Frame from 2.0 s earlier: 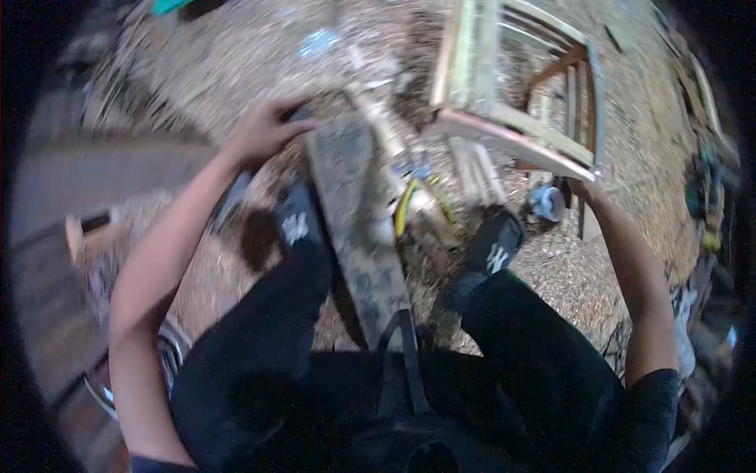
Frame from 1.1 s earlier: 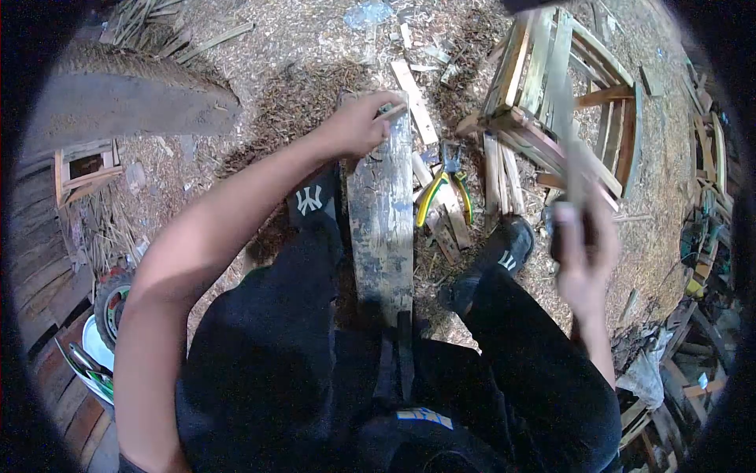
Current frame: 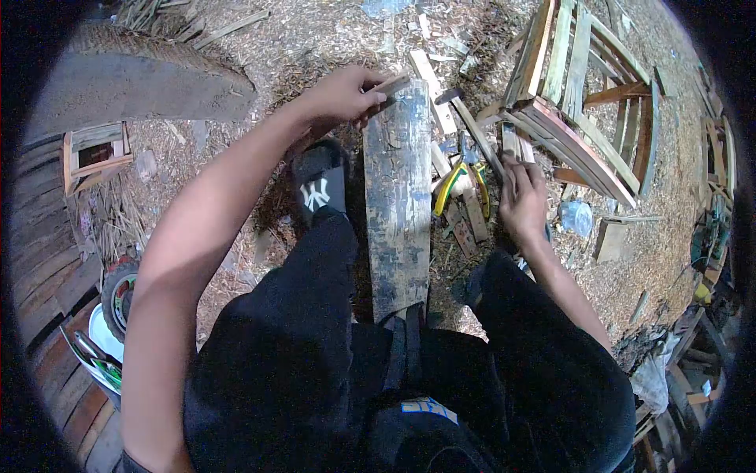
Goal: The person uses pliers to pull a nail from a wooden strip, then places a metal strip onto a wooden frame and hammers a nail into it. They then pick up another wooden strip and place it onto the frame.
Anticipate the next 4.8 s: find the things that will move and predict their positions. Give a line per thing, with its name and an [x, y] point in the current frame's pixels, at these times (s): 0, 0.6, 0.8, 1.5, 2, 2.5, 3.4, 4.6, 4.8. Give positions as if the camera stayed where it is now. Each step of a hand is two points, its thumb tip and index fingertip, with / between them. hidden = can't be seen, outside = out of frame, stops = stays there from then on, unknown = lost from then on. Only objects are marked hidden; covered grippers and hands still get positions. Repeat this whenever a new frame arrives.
thin wooden strip: [337, 115] [349, 103] [366, 104] [380, 112] [378, 105] [378, 107] [379, 112] [411, 146] [425, 162]
yellow and green pliers: [465, 169] [475, 170] [479, 175] [462, 156] [473, 147] [478, 137] [476, 140] [489, 130] [484, 127]
left hand: [383, 99]/[389, 84] [398, 87]/[402, 86] [409, 93]/[415, 86] [432, 127]/[449, 123] [428, 119]/[444, 111] [421, 118]/[436, 111] [435, 120]/[437, 117] [450, 129]/[460, 91] [457, 145]/[462, 103]
right hand: [509, 175]/[510, 158] [471, 186]/[480, 183] [482, 202]/[477, 189] [488, 212]/[472, 194] [490, 197]/[471, 184] [471, 171]/[466, 179] [475, 174]/[483, 169] [485, 162]/[496, 152] [479, 162]/[490, 153]

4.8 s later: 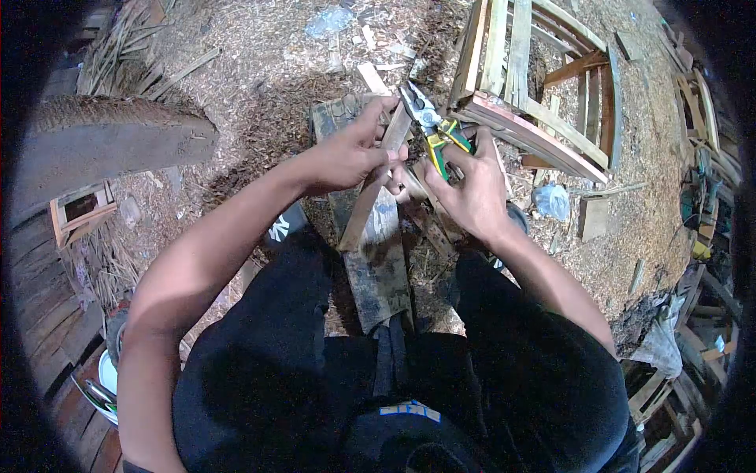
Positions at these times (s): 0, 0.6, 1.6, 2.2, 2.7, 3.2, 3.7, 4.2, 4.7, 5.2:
thin wooden strip: [376, 177] [361, 178] [350, 167] [343, 162] [341, 167] [344, 162] [328, 146] [324, 152] [314, 156] [322, 146]
wooden-handled hammer: [435, 143] [435, 143] [435, 143] [435, 143] [435, 143] [435, 143] [435, 143] [436, 144] [420, 127] [390, 142]
yellow and green pliers: [436, 130] [435, 137] [436, 139] [440, 138] [438, 146] [436, 147] [448, 165] [437, 173] stops
left hand: [403, 156]/[406, 111] [394, 160]/[402, 122] [385, 151]/[396, 119] [386, 142]/[401, 106] [383, 151]/[396, 122] [383, 144]/[399, 115] [357, 119]/[363, 102] [359, 122]/[363, 110] [349, 144]/[361, 110] [352, 142]/[371, 113]
right hand: [430, 168]/[442, 156] [427, 167]/[441, 163] [430, 174]/[438, 164] [436, 173]/[445, 164] [439, 180]/[449, 170] [436, 177]/[445, 167] [456, 189]/[460, 177] [444, 151]/[448, 136] [442, 149]/[441, 122] [441, 169]/[424, 133]

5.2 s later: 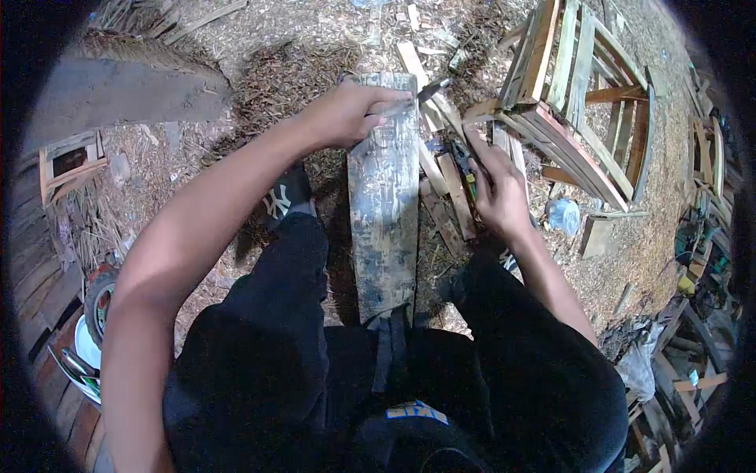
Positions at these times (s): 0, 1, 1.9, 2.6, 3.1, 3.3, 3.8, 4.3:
thin wooden strip: [352, 121] [365, 116] [364, 113] [366, 116] stops
wooden-handled hammer: [463, 135] [473, 140] [479, 144] [469, 141] [464, 149] [471, 145] [473, 150] [467, 152]
left hand: [386, 122]/[412, 96] [398, 119]/[426, 93] [397, 117]/[420, 89] [396, 121]/[425, 97] [395, 120]/[422, 96] [395, 120]/[421, 95] [409, 123]/[429, 98] [406, 120]/[421, 94]

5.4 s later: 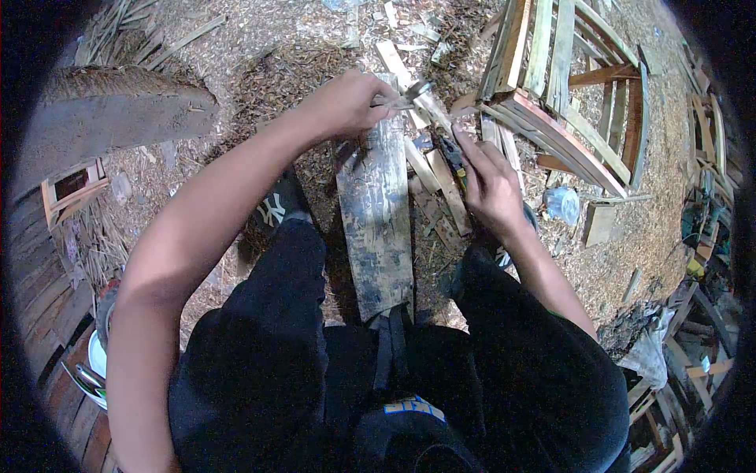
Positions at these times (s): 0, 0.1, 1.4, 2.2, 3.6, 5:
wooden-handled hammer: [454, 137] [451, 140] [454, 141] [457, 141] [454, 146] [477, 141]
left hand: [391, 113]/[397, 101] [392, 112]/[399, 98] [390, 115]/[393, 104] [389, 119]/[397, 101] [388, 117]/[393, 101] [385, 80]/[386, 106]
right hand: [469, 163]/[457, 126] [467, 166]/[453, 130] [470, 157]/[461, 124] [468, 158]/[463, 133] [466, 161]/[462, 136] [460, 190]/[475, 164]

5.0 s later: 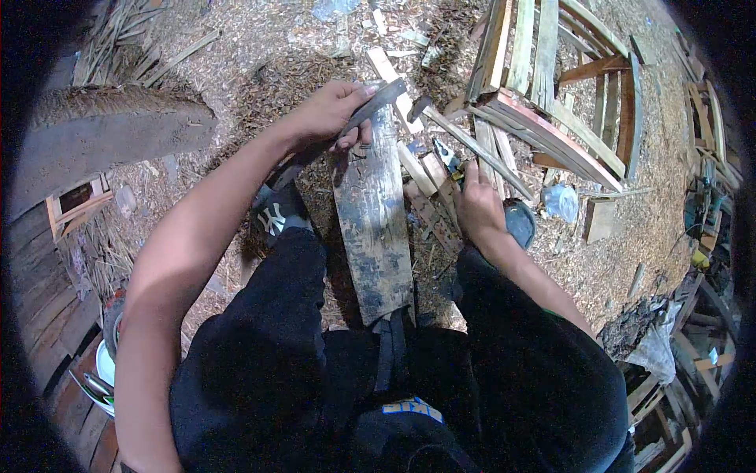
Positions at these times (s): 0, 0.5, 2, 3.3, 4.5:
thin wooden strip: [337, 131] [335, 134] [343, 163] [350, 160] [340, 159]
yellow and green pliers: [455, 169] [470, 168] [445, 133] [420, 180] [441, 175]
left hand: [374, 88]/[377, 113] [374, 91]/[380, 115] [390, 129]/[401, 150] [411, 126]/[415, 155] [390, 123]/[397, 152]
right hand: [456, 192]/[470, 166] [471, 181]/[479, 160] [437, 176]/[434, 136] [447, 170]/[444, 153] [450, 191]/[436, 183]

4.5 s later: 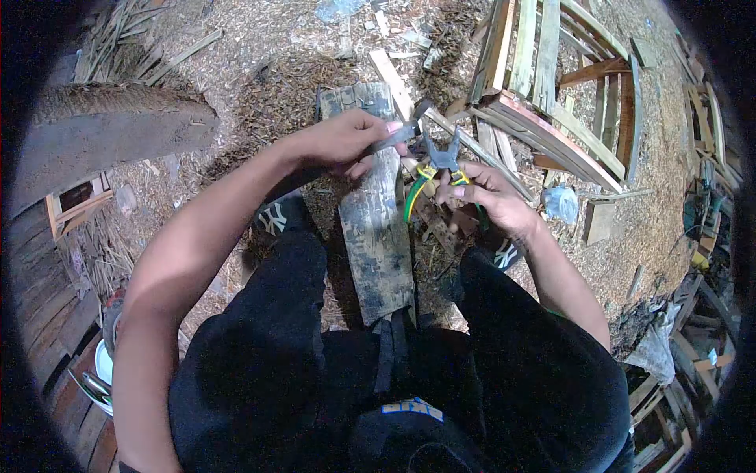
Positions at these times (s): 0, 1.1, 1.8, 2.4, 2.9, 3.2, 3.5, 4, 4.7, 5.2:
thin wooden strip: [343, 160] [343, 181] stops
yellow and green pliers: [443, 176] [442, 157] [445, 161] [445, 177] [441, 180] [437, 179] [445, 173] [446, 167] [438, 173] [441, 174]
left hand: [392, 125]/[399, 154] [396, 148]/[406, 172] [394, 160]/[400, 180] [398, 159]/[402, 185] [399, 154]/[401, 181] [393, 156]/[400, 180] [396, 150]/[401, 177] stops
right hand: [451, 192]/[438, 184] [446, 185]/[449, 157] [439, 180]/[450, 161] [435, 183]/[450, 174] [443, 193]/[443, 182] [439, 189]/[435, 174] [442, 183]/[442, 165] [448, 186]/[456, 160] [437, 186]/[439, 139] [436, 193]/[440, 157]

